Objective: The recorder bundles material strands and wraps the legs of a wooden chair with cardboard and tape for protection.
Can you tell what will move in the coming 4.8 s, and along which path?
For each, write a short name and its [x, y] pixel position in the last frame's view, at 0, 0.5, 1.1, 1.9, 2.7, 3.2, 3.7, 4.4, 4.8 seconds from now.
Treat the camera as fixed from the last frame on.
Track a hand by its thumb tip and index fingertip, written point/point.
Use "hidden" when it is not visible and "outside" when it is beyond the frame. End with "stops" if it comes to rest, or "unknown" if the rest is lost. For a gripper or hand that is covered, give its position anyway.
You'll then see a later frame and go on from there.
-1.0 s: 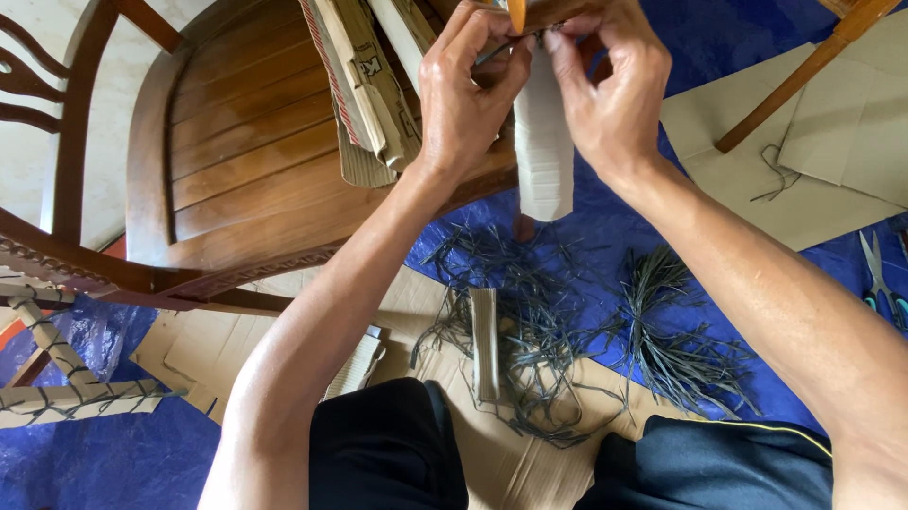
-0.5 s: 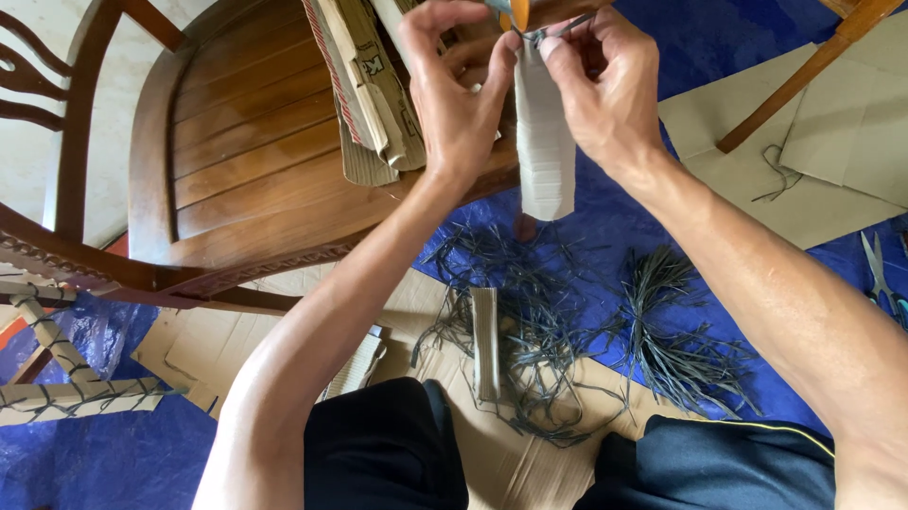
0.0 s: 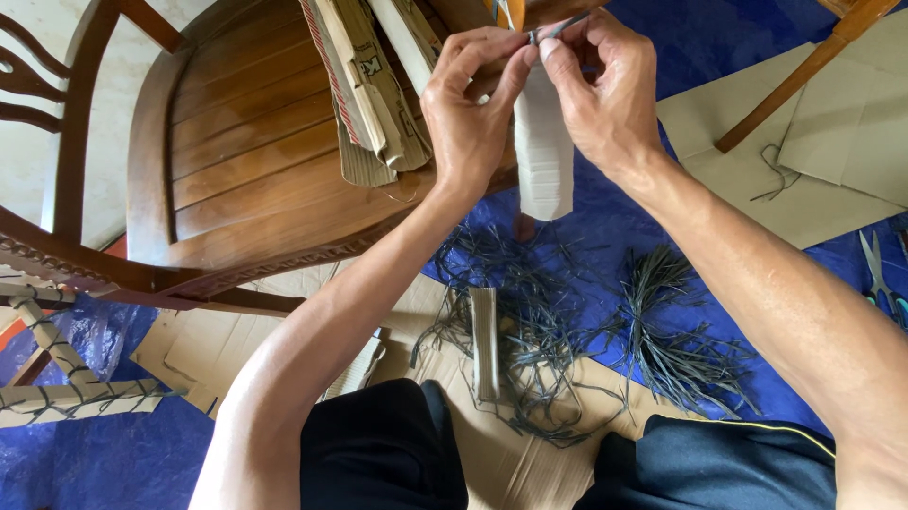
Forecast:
dark plastic tie strand: hidden hidden hidden hidden hidden hidden [458, 271] [502, 171] [631, 91]
pale cardboard sleeve: [543, 135] [543, 135] [543, 135] [543, 135] [543, 135] [543, 135] [543, 135] [543, 135] [556, 117]
left hand: [531, 58]/[520, 37] [529, 62]/[522, 46] [519, 60]/[507, 42] [508, 42]/[490, 17] [482, 255]/[477, 247] [464, 298]/[467, 283] [471, 267]/[469, 258] [467, 170]/[472, 158] [558, 144]/[509, 89]
right hand: [545, 42]/[544, 45] [549, 46]/[553, 39] [554, 37]/[562, 41] [604, 18]/[587, 33] [575, 213]/[576, 211] [603, 229]/[603, 231] [597, 222]/[595, 225] [572, 206]/[567, 218] [647, 129]/[638, 137]

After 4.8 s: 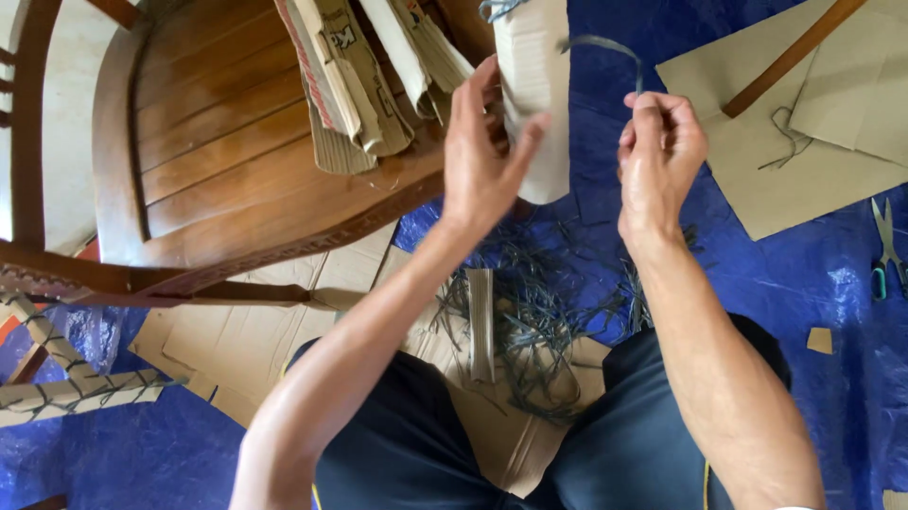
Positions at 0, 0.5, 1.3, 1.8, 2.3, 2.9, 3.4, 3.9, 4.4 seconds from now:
dark plastic tie strand: [624, 51] [575, 79] hidden hidden hidden hidden hidden hidden hidden
pale cardboard sleeve: [536, 92] [545, 50] [549, 62] [550, 58] [551, 80] stops
left hand: [544, 118]/[486, 57] [563, 82]/[485, 17] [577, 122]/[500, 21] [579, 117]/[511, 29] [500, 66]/[505, 42] [503, 54]/[524, 32] [506, 44]/[527, 33] [506, 56]/[515, 40] [505, 53]/[519, 49]
right hand: [644, 95]/[633, 105] [601, 76]/[592, 71] [527, 83]/[552, 52] [530, 80]/[549, 67] [541, 78]/[545, 55] [542, 80]/[548, 61] [540, 78]/[555, 41] [542, 74]/[568, 23] [546, 77]/[584, 20]

